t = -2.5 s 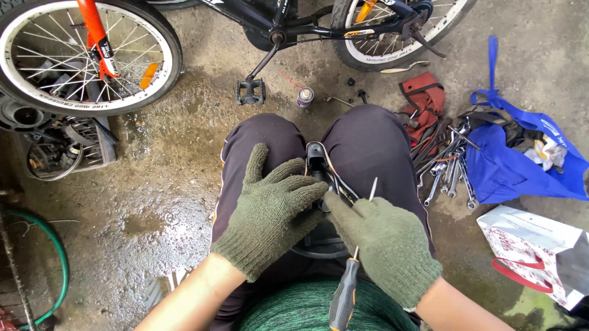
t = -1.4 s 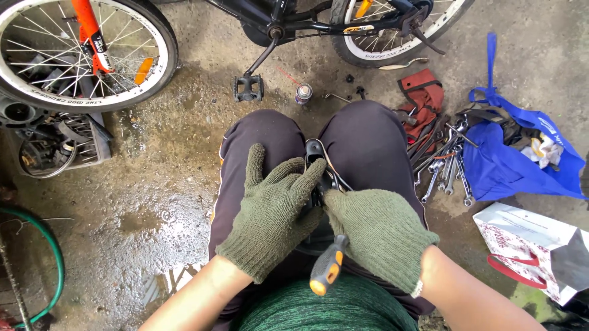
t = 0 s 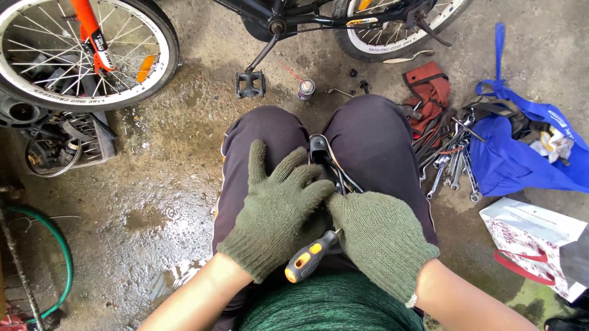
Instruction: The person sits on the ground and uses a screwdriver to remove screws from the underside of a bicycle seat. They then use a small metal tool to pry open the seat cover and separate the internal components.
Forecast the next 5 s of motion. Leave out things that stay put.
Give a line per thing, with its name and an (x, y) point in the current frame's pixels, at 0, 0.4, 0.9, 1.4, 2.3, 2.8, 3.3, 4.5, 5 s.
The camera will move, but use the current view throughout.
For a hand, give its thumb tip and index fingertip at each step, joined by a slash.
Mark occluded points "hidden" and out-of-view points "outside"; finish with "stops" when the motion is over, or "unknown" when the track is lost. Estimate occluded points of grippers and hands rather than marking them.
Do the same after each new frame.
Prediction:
screwdriver with grey and orange handle: (327, 240) (326, 239) (325, 238) (325, 238) (335, 247) (364, 259) (348, 254) (357, 247) (356, 248)
black and white bicycle seat: (325, 199) (328, 200) (328, 199) (329, 199) (332, 198) (336, 197) (337, 197) (334, 196) (330, 196)
left hand: (323, 222)/(332, 189) (327, 208)/(331, 183) (327, 216)/(331, 190) (333, 212)/(345, 173) (336, 218)/(340, 187) (341, 212)/(340, 192) (339, 212)/(340, 187) (330, 210)/(339, 176) (320, 217)/(326, 190)
right hand: (341, 225)/(337, 213) (340, 226)/(341, 217) (342, 223)/(339, 217) (342, 219)/(338, 213) (338, 216)/(335, 205) (349, 215)/(349, 199) (348, 217)/(341, 197) (353, 216)/(337, 197) (350, 221)/(332, 196)

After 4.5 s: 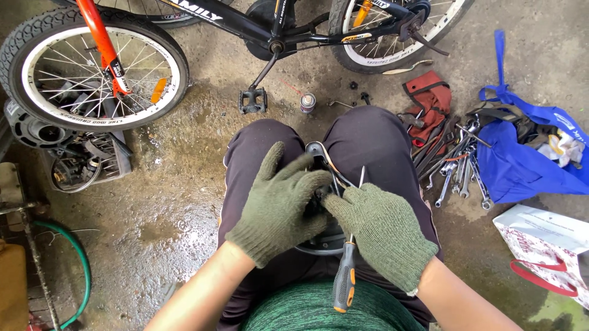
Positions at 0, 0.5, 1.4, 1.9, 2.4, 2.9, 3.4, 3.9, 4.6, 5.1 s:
screwdriver with grey and orange handle: (349, 250) (347, 252) (346, 253) (348, 254) (349, 252) (350, 253) (357, 244) (353, 233) (399, 252) (350, 241)
black and white bicycle seat: (325, 200) (320, 201) (319, 202) (319, 203) (320, 203) (320, 204) (319, 201) (314, 195) (323, 175) (321, 186)
left hand: (321, 215)/(328, 181) (310, 221)/(315, 194) (313, 213)/(307, 184) (317, 217)/(316, 196) (318, 224)/(320, 210) (313, 222)/(316, 196) (299, 206)/(292, 170) (307, 241)/(281, 194) (307, 249)/(310, 198) (303, 209)/(303, 185)
right hand: (344, 220)/(329, 202) (341, 225)/(324, 201) (336, 222)/(325, 203) (342, 228)/(322, 200) (340, 226)/(327, 207) (343, 228)/(327, 210) (345, 221)/(330, 201) (340, 214)/(325, 194) (354, 205)/(348, 196) (341, 207)/(330, 191)

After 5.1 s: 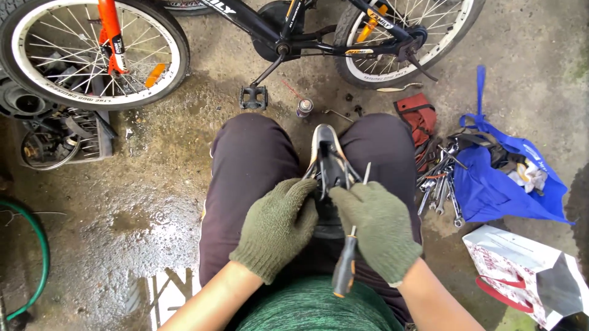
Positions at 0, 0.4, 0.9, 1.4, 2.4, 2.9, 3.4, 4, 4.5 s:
screwdriver with grey and orange handle: (351, 242) (342, 241) (341, 241) (331, 248) (346, 249) stops
black and white bicycle seat: (329, 186) (323, 188) (325, 191) (321, 198) (324, 201) stops
left hand: (311, 206)/(313, 183) (310, 210)/(313, 183) (310, 210)/(326, 176) (307, 183)/(314, 187) (313, 191)/(311, 190) (312, 189)/(309, 191) (309, 203)/(316, 190) (311, 191)/(323, 169) (313, 203)/(328, 190)
right hand: (344, 208)/(335, 192) (335, 210)/(328, 194) (334, 212)/(333, 201) (331, 209)/(321, 205) (334, 220)/(331, 202) (327, 225)/(327, 200) (339, 219)/(332, 199) stops

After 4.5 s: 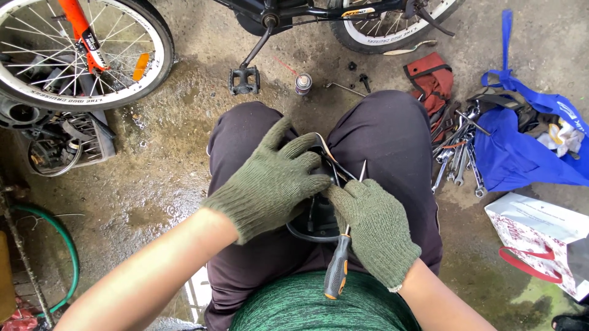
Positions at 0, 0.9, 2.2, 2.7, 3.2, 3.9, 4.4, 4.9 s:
screwdriver with grey and orange handle: (344, 242) (343, 247) (385, 130) (357, 118) (418, 109) (356, 169) stops
left hand: (308, 193)/(324, 179) (319, 189)/(323, 182) (319, 179)/(321, 180) (319, 176)/(323, 179) (312, 188)/(319, 179) stops
right hand: (339, 211)/(329, 189) (336, 214)/(331, 195) (347, 123)/(324, 147) (331, 134)/(313, 121) (396, 121)/(378, 131) (399, 213)/(387, 165) (358, 197)/(361, 142) (348, 182)/(342, 148)

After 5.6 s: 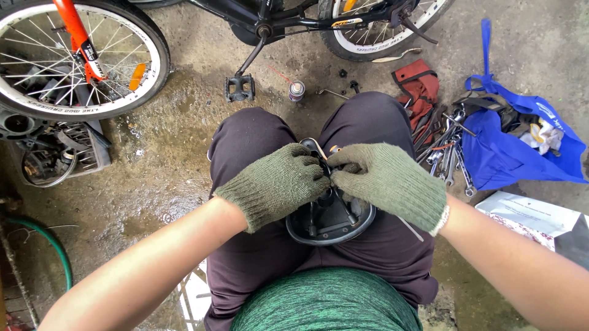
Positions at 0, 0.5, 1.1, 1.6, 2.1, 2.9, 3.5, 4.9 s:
screwdriver with grey and orange handle: (357, 171) (357, 171) (357, 171) (358, 167) (398, 141) (403, 114) (304, 140) hidden
black and white bicycle seat: (327, 196) (328, 196) (328, 195) (331, 197) (333, 198) (331, 195) (329, 208) (305, 227)
left hand: (316, 179)/(318, 182) (317, 182)/(320, 184) (320, 183)/(319, 182) (321, 185)/(325, 184) (320, 197)/(329, 186) (314, 197)/(324, 183) stops
right hand: (334, 182)/(327, 164) (336, 180)/(334, 165) (336, 182)/(332, 157) (336, 159)/(350, 144) (366, 146)/(363, 123) (348, 75)/(348, 67) (235, 141)/(237, 123) (312, 168)/(319, 145)

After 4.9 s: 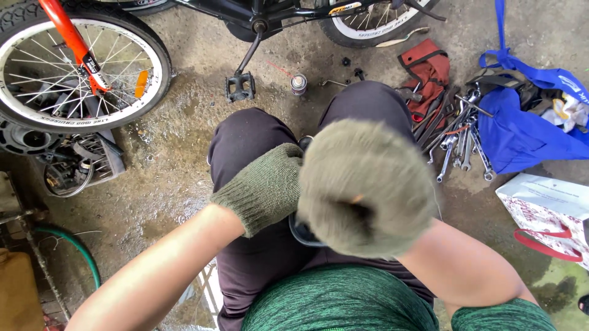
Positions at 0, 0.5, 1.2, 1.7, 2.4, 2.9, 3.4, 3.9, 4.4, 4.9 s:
screwdriver with grey and orange handle: (354, 204) (423, 210) (418, 208) (416, 207) (423, 213) (428, 214) (429, 213) (429, 216) (421, 221) (362, 169)
black and white bicycle seat: (304, 225) (323, 196) (319, 197) (317, 196) (316, 197) (321, 199) (321, 197) (323, 197) (326, 204) (334, 198)
left hand: (310, 195)/(315, 188) (312, 192)/(316, 184) (310, 191)/(311, 186) (290, 196)/(297, 169) (299, 206)/(311, 183) (302, 218)/(316, 206) (299, 175)/(310, 177) (321, 168)/(324, 170) (319, 176)/(304, 188) (311, 187)/(312, 185)
right hand: (298, 168)/(302, 145) (341, 202)/(345, 194) (341, 197)/(337, 197) (332, 208)/(330, 202) (329, 206)/(332, 203) (339, 211)/(335, 203) (333, 203)/(336, 198) (337, 206)/(335, 200) (337, 204)/(328, 191) (440, 117)/(411, 103)

